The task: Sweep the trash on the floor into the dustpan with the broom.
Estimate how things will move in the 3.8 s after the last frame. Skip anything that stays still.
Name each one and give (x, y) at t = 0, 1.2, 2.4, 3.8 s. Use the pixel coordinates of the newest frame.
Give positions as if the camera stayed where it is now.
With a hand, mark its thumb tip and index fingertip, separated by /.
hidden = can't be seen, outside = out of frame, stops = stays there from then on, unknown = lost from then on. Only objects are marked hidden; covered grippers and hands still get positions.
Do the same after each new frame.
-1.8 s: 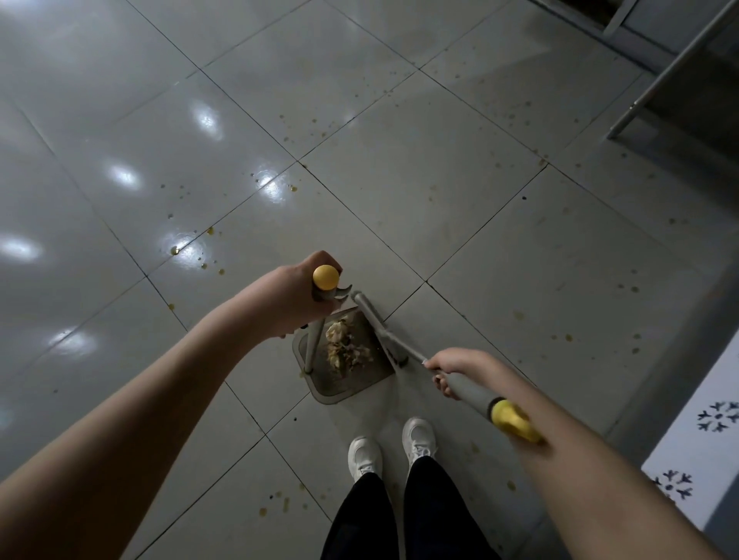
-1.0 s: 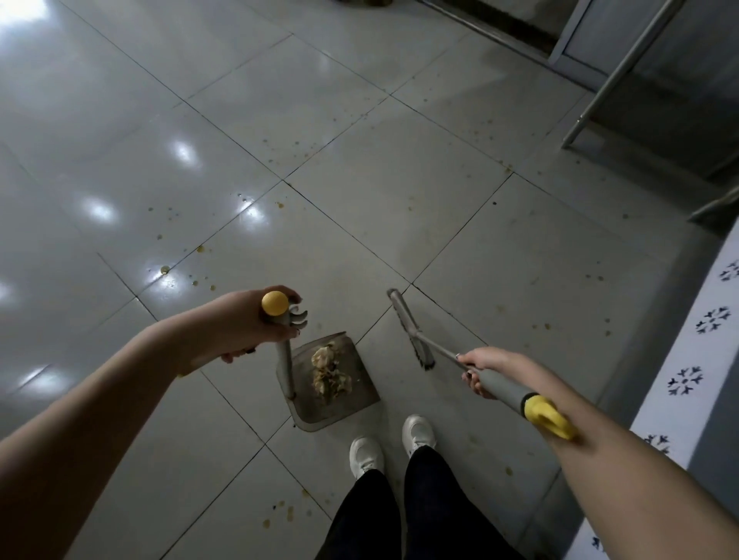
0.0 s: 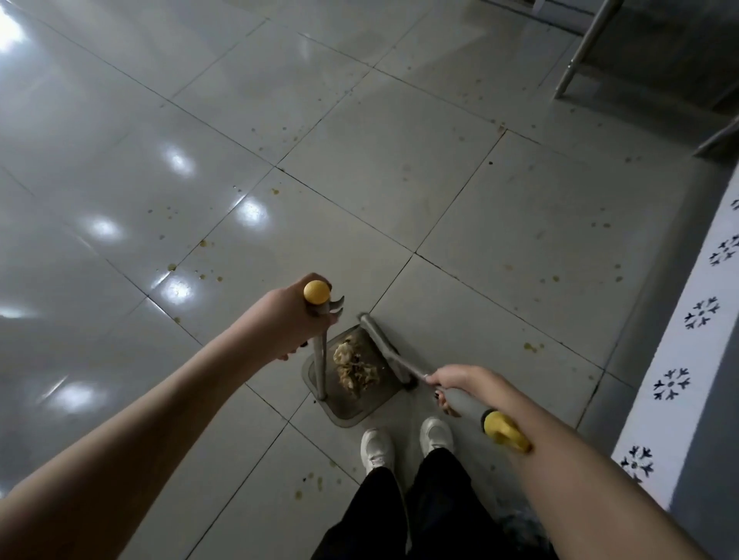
gray broom with yellow loop tip: (423, 375) (419, 320) (428, 349) (684, 340)
long-handled gray dustpan: (321, 364) (317, 356) (362, 356) (410, 329)
pile of food scraps: (356, 366) (352, 355) (377, 361) (465, 389)
left hand: (335, 316)/(331, 293) (314, 300)/(301, 297) (363, 295)/(355, 291) (465, 183)/(428, 176)
right hand: (427, 382)/(435, 394) (428, 326)/(437, 331) (423, 349)/(429, 354) outside/(649, 260)

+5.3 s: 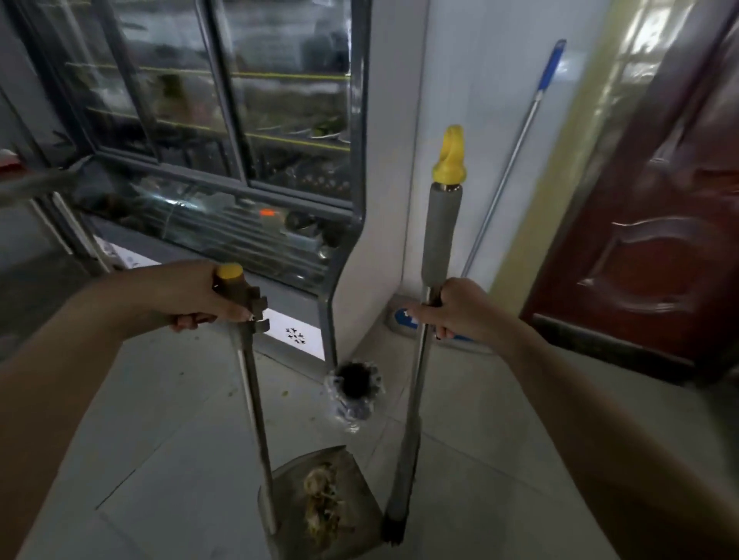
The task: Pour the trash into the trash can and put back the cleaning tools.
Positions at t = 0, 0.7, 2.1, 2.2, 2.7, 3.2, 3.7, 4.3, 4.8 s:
gray broom with yellow loop tip: (425, 341) (482, 291) (410, 255) (405, 257) (387, 275) (368, 290) (364, 288) (359, 287) (366, 289)
long-handled gray dustpan: (260, 439) (388, 324) (438, 257) (436, 252) (427, 235) (408, 245) stops
pile of food scraps: (322, 503) (409, 355) (453, 258) (449, 252) (437, 234) (417, 244) stops
left hand: (246, 314)/(239, 314) (407, 269)/(391, 271) (421, 232)/(416, 240) (420, 229)/(416, 235) (407, 221)/(404, 225) (391, 234)/(389, 238) stops
right hand: (404, 309)/(432, 327) (471, 250)/(491, 255) (406, 227)/(420, 231) (402, 229)/(412, 235) (380, 245)/(392, 248) (360, 257)/(367, 263) (354, 253)/(362, 259) (350, 252)/(355, 257) (356, 254)/(360, 258)

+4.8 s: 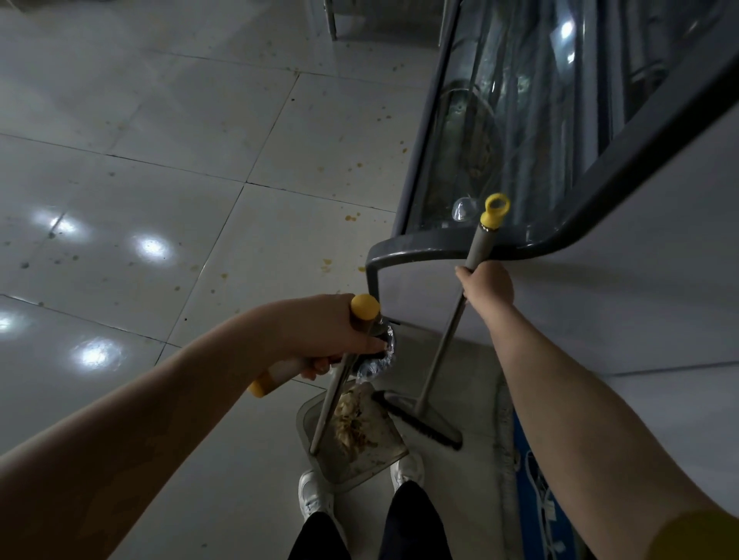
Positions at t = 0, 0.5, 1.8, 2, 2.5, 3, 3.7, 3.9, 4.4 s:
gray broom with yellow loop tip: (457, 314) (455, 323) (456, 340) stops
long-handled gray dustpan: (330, 398) (315, 400) outside outside outside outside outside outside (164, 334)
pile of food scraps: (350, 424) (333, 419) outside outside outside outside outside outside (47, 394)
left hand: (383, 342)/(365, 341) (369, 352)/(349, 351) outside outside unknown
right hand: (458, 268)/(470, 280) (452, 268)/(480, 277) (198, 529)/(252, 484) outside/(211, 525) outside outside (26, 486)/(22, 516) (76, 427)/(66, 459) (208, 343)/(191, 357)

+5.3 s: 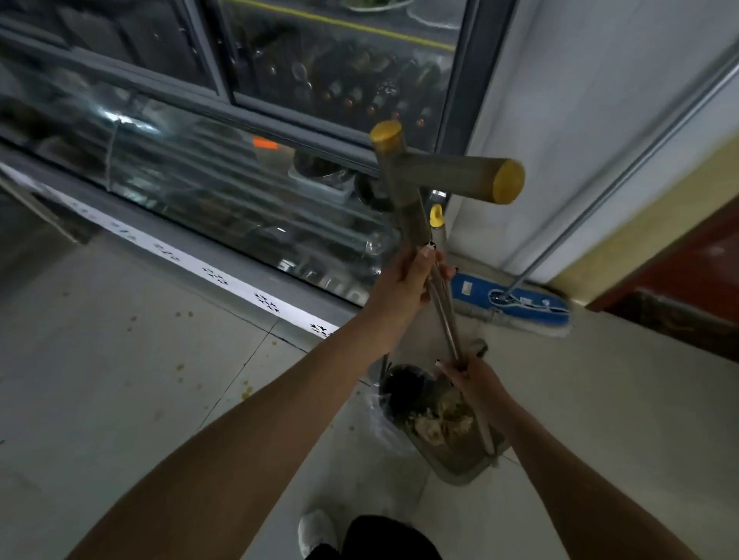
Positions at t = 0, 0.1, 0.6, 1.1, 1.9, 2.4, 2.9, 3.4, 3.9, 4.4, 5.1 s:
long-handled gray dustpan: (450, 335) (446, 326) (390, 327) (335, 326) (307, 327) (301, 333) (296, 336) (291, 335) (292, 330) (299, 308) (395, 329)
pile of food scraps: (443, 420) (442, 420) (422, 427) (446, 413) hidden hidden hidden hidden hidden hidden (402, 405)
left hand: (428, 248)/(444, 261) (421, 246)/(437, 258) (380, 276)/(376, 273) (310, 282)/(309, 281) (271, 284)/(271, 283) (259, 294)/(259, 297) (252, 299)/(251, 301) (246, 301)/(246, 303) (247, 297)/(245, 299) (264, 266)/(264, 269) (397, 268)/(396, 271)
right hand: (435, 362)/(446, 377) (433, 358)/(443, 371) (391, 357)/(395, 358) (355, 347)/(360, 348) (317, 345)/(338, 342) (315, 344)/(328, 340) (310, 347)/(324, 342) (308, 359)/(319, 348) (309, 341)/(321, 339) (326, 329)/(331, 331) (391, 349)/(400, 363)

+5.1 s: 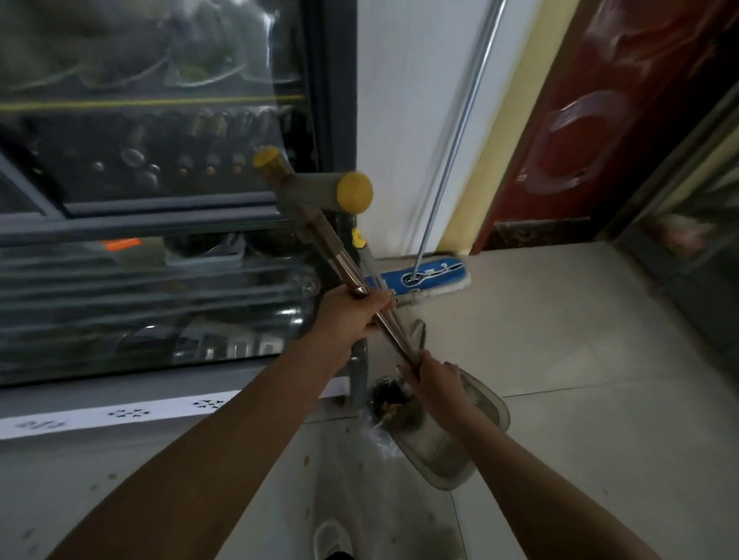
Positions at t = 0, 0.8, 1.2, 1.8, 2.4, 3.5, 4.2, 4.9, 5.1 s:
long-handled gray dustpan: (402, 344) (599, 359) (622, 314) (584, 245) (544, 224) (465, 287) (443, 305) (449, 312) (448, 310)
left hand: (387, 293)/(389, 296) (735, 307)/(733, 303) outside (672, 176)/(659, 168) (593, 166)/(589, 161) (478, 250)/(473, 248) (459, 273)/(462, 265) (463, 281)/(453, 279) (469, 286)/(456, 283)
right hand: (398, 364)/(411, 371) (600, 397)/(595, 385) (628, 345)/(619, 330) (602, 236)/(589, 233) (549, 223)/(562, 220) (464, 275)/(468, 276) (446, 302)/(441, 294) (460, 301)/(451, 295) (467, 294)/(455, 288)

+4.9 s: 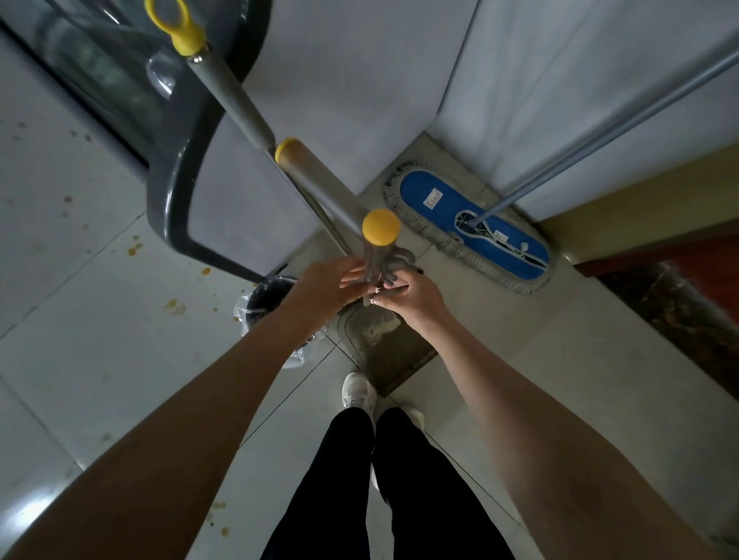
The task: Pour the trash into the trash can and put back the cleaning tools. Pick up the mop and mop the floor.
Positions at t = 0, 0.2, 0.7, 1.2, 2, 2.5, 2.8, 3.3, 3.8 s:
blue flat mop: (618, 129) (618, 129) (618, 129) (618, 129) (618, 129) outside outside outside outside
left hand: (372, 287)/(373, 269) (370, 303)/(369, 278) (456, 331)/(435, 301) outside outside outside outside outside unknown
right hand: (371, 304)/(382, 284) (378, 307)/(391, 283) (470, 329)/(476, 273) outside outside unknown

